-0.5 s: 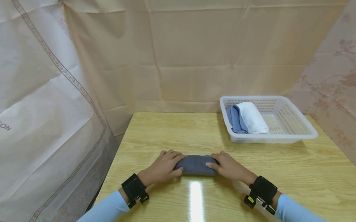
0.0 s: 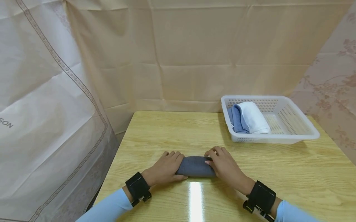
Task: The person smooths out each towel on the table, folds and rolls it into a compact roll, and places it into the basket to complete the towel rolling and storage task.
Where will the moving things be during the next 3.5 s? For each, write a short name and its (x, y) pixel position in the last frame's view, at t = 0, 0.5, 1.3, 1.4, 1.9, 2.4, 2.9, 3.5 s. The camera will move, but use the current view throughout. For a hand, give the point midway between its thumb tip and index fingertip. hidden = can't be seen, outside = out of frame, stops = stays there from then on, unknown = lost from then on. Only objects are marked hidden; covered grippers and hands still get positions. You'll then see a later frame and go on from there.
dark gray towel: (196, 166) (192, 164) (194, 163) (194, 163) (192, 164) (194, 162) (192, 162) (214, 120)
left hand: (186, 168) (188, 166) (191, 162) (191, 163) (190, 163) (190, 162) (187, 160) (203, 146)
right hand: (205, 160) (200, 165) (199, 165) (199, 165) (194, 165) (195, 163) (199, 161) (219, 125)

